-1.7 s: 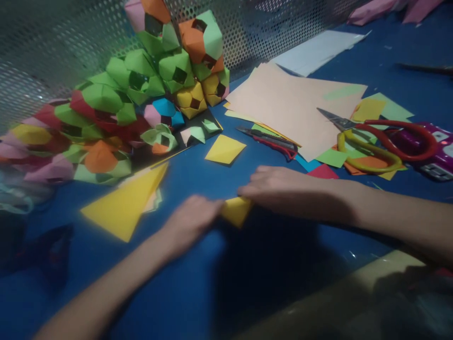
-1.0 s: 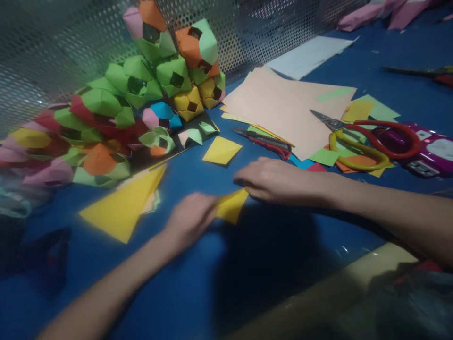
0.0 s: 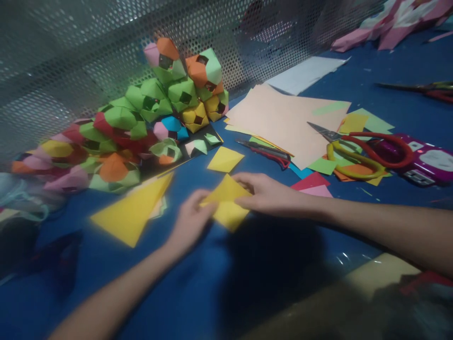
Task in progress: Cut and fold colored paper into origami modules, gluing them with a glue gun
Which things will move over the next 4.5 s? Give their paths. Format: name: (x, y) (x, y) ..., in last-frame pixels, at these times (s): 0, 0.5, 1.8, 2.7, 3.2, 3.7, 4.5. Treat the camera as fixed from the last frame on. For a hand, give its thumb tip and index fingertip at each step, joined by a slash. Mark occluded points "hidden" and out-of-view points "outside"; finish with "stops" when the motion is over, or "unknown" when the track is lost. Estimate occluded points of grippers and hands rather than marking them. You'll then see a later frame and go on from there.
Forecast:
small yellow origami paper being folded: (228, 201) (232, 203) (228, 206) (219, 202) (219, 198) (221, 200) (220, 204)
left hand: (216, 202)/(215, 199) (216, 204)/(218, 203) (226, 208)/(220, 191) (215, 200)/(209, 189) (217, 198)/(213, 184) (215, 199)/(212, 188) (216, 203)/(213, 193)
right hand: (237, 200)/(222, 190) (242, 198)/(224, 186) (234, 190)/(226, 184) (232, 199)/(223, 184) (231, 198)/(223, 183) (230, 193)/(222, 182) (229, 198)/(220, 187)

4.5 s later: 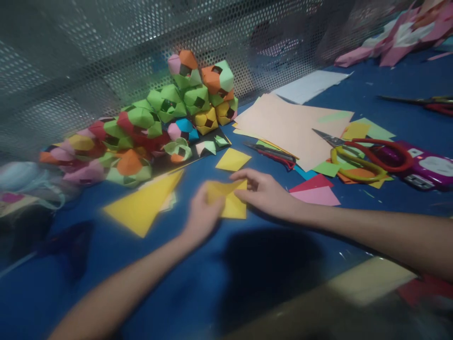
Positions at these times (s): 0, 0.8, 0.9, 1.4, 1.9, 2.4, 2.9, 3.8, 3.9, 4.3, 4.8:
small yellow origami paper being folded: (229, 198) (234, 204) (235, 205) (230, 201) (233, 205) (236, 209) (235, 211) (236, 208) stops
left hand: (225, 198)/(222, 189) (227, 195)/(232, 190) (229, 197)/(235, 191) (228, 196)/(232, 197) (232, 198)/(233, 199) (231, 199)/(235, 203) (228, 203)/(237, 201) (235, 202)/(235, 198) (234, 201)/(234, 198) (233, 201)/(234, 197) (230, 199)/(237, 197)
right hand: (237, 193)/(229, 183) (235, 192)/(236, 190) (234, 193)/(236, 194) (233, 201)/(229, 197) (235, 197)/(232, 198) (237, 196)/(231, 201) (242, 203)/(233, 206) (245, 199)/(230, 204) (243, 200)/(228, 201) (237, 197)/(236, 201) (239, 194)/(238, 199)

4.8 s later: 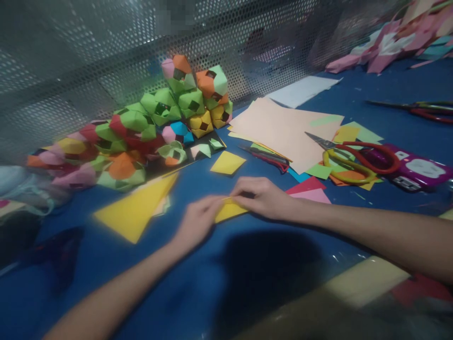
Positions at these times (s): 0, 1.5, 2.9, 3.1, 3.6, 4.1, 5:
left hand: (224, 202)/(231, 200) (227, 202)/(230, 204) (228, 205)/(232, 211) (227, 206)/(230, 209) (226, 206)/(230, 206) (227, 208)/(229, 205) (224, 207)/(220, 206)

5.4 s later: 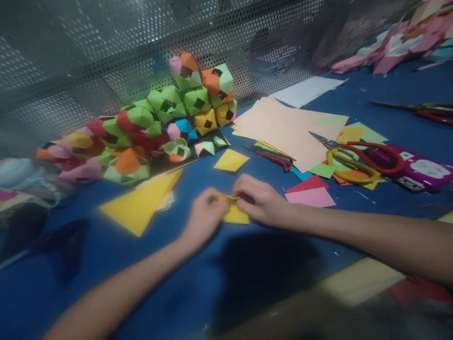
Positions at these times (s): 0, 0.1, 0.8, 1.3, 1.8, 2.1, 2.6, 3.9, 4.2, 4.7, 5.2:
small yellow origami paper being folded: (234, 210) (233, 209) (234, 207) (233, 210) (226, 204) (227, 208) (228, 209) (226, 203) (226, 206) (227, 209) (230, 211)
left hand: (228, 203)/(222, 204) (228, 202)/(223, 204) (229, 202)/(223, 204) (228, 204)/(221, 206) (222, 202)/(213, 205) (224, 201)/(215, 206) (226, 201)/(218, 206) (224, 198)/(216, 203) (223, 197)/(216, 203) (223, 199)/(218, 204) (225, 202)/(222, 201)
right hand: (236, 197)/(235, 202) (236, 198)/(234, 203) (233, 199)/(234, 202) (227, 205)/(226, 205) (224, 198)/(226, 197) (228, 196)/(228, 197) (230, 197)/(228, 200) (228, 194)/(231, 189) (234, 193)/(230, 199) (227, 197)/(227, 197) (227, 199)/(228, 203)

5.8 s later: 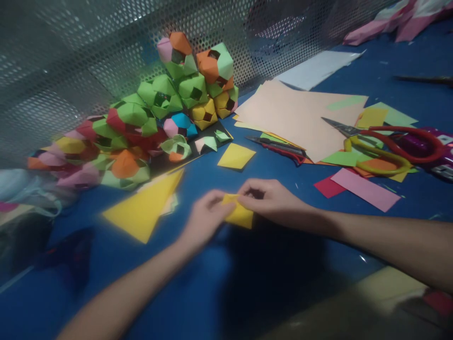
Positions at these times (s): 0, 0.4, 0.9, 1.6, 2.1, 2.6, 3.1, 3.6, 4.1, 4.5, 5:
small yellow origami paper being folded: (239, 211) (237, 213) (238, 215) (242, 223) (243, 227) (241, 211) (232, 197) (235, 209) stops
left hand: (234, 204)/(230, 203) (234, 202)/(231, 203) (235, 204)/(235, 211) (241, 208)/(244, 215) (237, 210)/(242, 215) (231, 202)/(230, 206) (224, 200)/(217, 203) (236, 204)/(231, 204) (234, 204)/(227, 202) stops
right hand: (239, 200)/(241, 204) (239, 198)/(241, 207) (243, 203)/(248, 210) (238, 202)/(239, 207) (234, 207)/(235, 207) (237, 201)/(239, 206) (236, 201)/(235, 193) (241, 201)/(244, 207) (239, 208)/(237, 211) (236, 204)/(237, 206) (240, 197)/(246, 200)

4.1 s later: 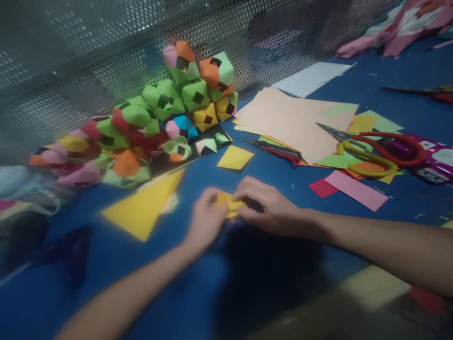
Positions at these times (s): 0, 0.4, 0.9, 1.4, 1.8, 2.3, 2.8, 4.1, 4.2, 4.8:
right hand: (237, 205)/(236, 208) (235, 202)/(236, 205) (238, 195)/(244, 198) (245, 198)/(251, 206) (241, 179)/(244, 188) (236, 201)/(238, 205) (235, 201)/(241, 206) (235, 199)/(242, 204) (235, 199)/(243, 205) (237, 199)/(245, 207)

